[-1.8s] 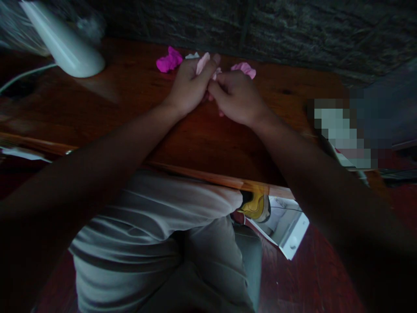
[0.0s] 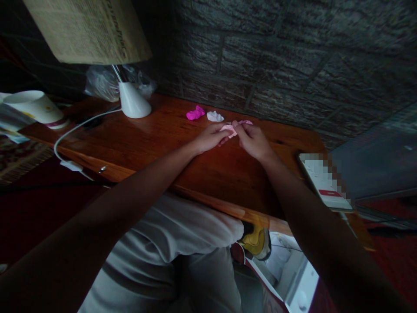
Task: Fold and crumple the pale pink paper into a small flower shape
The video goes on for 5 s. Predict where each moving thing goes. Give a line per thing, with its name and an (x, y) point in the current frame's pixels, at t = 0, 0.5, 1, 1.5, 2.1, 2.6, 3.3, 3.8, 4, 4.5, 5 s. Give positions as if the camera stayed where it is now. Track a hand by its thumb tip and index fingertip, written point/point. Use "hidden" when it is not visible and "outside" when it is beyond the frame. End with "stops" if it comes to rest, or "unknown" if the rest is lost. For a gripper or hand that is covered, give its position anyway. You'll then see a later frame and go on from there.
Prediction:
left hand: (233, 132)/(229, 138) (229, 122)/(232, 140) (234, 116)/(228, 136) (235, 120)/(228, 141) (232, 114)/(231, 139) (231, 116)/(229, 138) (228, 112)/(228, 136) (232, 115)/(231, 136) (230, 116)/(227, 137) (230, 119)/(226, 138) (232, 125)/(228, 140)
right hand: (232, 122)/(239, 140) (230, 123)/(239, 141) (227, 125)/(235, 139) (224, 129)/(229, 149) (229, 123)/(226, 148) (219, 131)/(223, 149) (219, 129)/(223, 149) (217, 136)/(223, 153) (217, 134)/(221, 149) (226, 131)/(225, 144) (224, 136)/(224, 148)

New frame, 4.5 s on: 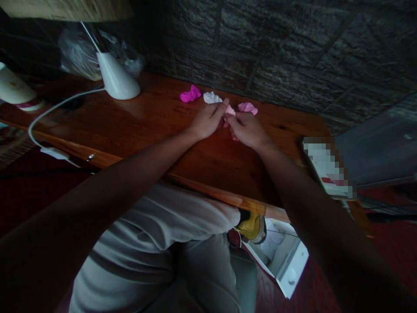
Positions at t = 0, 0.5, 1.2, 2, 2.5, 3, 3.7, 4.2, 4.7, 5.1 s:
left hand: (229, 99)/(225, 122) (231, 106)/(226, 124) (233, 106)/(227, 123) (230, 109)/(227, 123) stops
right hand: (224, 114)/(223, 128) (222, 119)/(222, 133) (223, 122)/(222, 134) (220, 129)/(223, 137) stops

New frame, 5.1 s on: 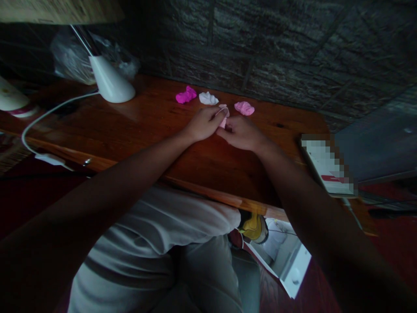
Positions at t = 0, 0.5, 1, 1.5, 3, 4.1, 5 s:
pale pink paper: (224, 116) (224, 116) (224, 115) (224, 115) (223, 104) (227, 111) (229, 111)
left hand: (226, 110)/(224, 123) (226, 110)/(224, 124) (227, 110)/(225, 123) (227, 110)/(226, 123) (225, 92)/(221, 121) (229, 96)/(224, 117) (233, 112)/(227, 126)
right hand: (218, 131)/(220, 138) (217, 131)/(220, 138) (217, 131)/(221, 138) (217, 131)/(221, 137) (221, 108)/(223, 124) (223, 96)/(224, 123) (234, 89)/(224, 121)

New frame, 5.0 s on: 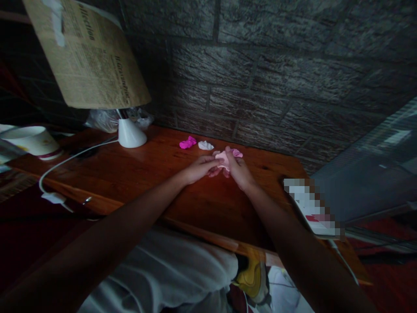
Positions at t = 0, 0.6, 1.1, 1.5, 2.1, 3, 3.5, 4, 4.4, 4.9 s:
pale pink paper: (222, 160) (222, 161) (221, 162) (222, 155) (222, 155) (220, 152) (221, 154) stops
left hand: (225, 161)/(221, 171) (227, 163)/(224, 174) (227, 164)/(224, 173) (225, 159)/(218, 168) (218, 153)/(215, 167) (221, 149)/(215, 167) (219, 147)/(216, 168) (220, 151)/(217, 170) (221, 159)/(216, 172) (223, 153)/(215, 172)
right hand: (226, 146)/(219, 167) (225, 147)/(222, 172) (219, 148)/(221, 171) (223, 147)/(224, 171) (214, 153)/(217, 169) (213, 157)/(219, 171) (214, 154)/(218, 169) (216, 154)/(220, 170) (223, 146)/(223, 167) (218, 153)/(221, 166)

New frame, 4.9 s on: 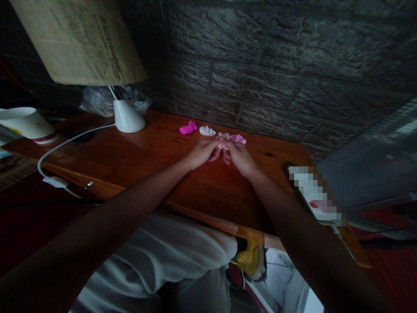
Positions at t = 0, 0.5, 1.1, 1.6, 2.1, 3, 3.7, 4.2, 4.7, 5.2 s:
pale pink paper: (222, 142) (221, 143) (221, 145) (221, 145) (219, 146) (222, 150) stops
left hand: (225, 137)/(216, 157) (220, 140)/(217, 157) (220, 138)/(220, 152) (221, 139)/(219, 153) (221, 138)/(219, 152) (223, 138)/(222, 150) (225, 139)/(222, 151) stops

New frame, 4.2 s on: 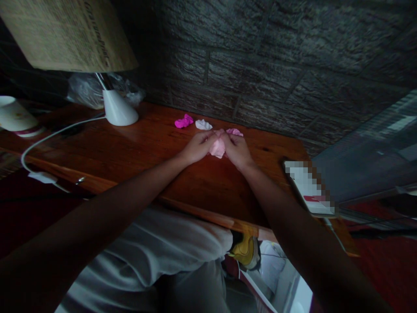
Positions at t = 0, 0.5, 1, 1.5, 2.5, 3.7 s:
right hand: (218, 129)/(220, 147) (219, 128)/(222, 148) (219, 128)/(220, 147) (220, 125)/(221, 149) (216, 128)/(219, 152) (217, 134)/(219, 155)

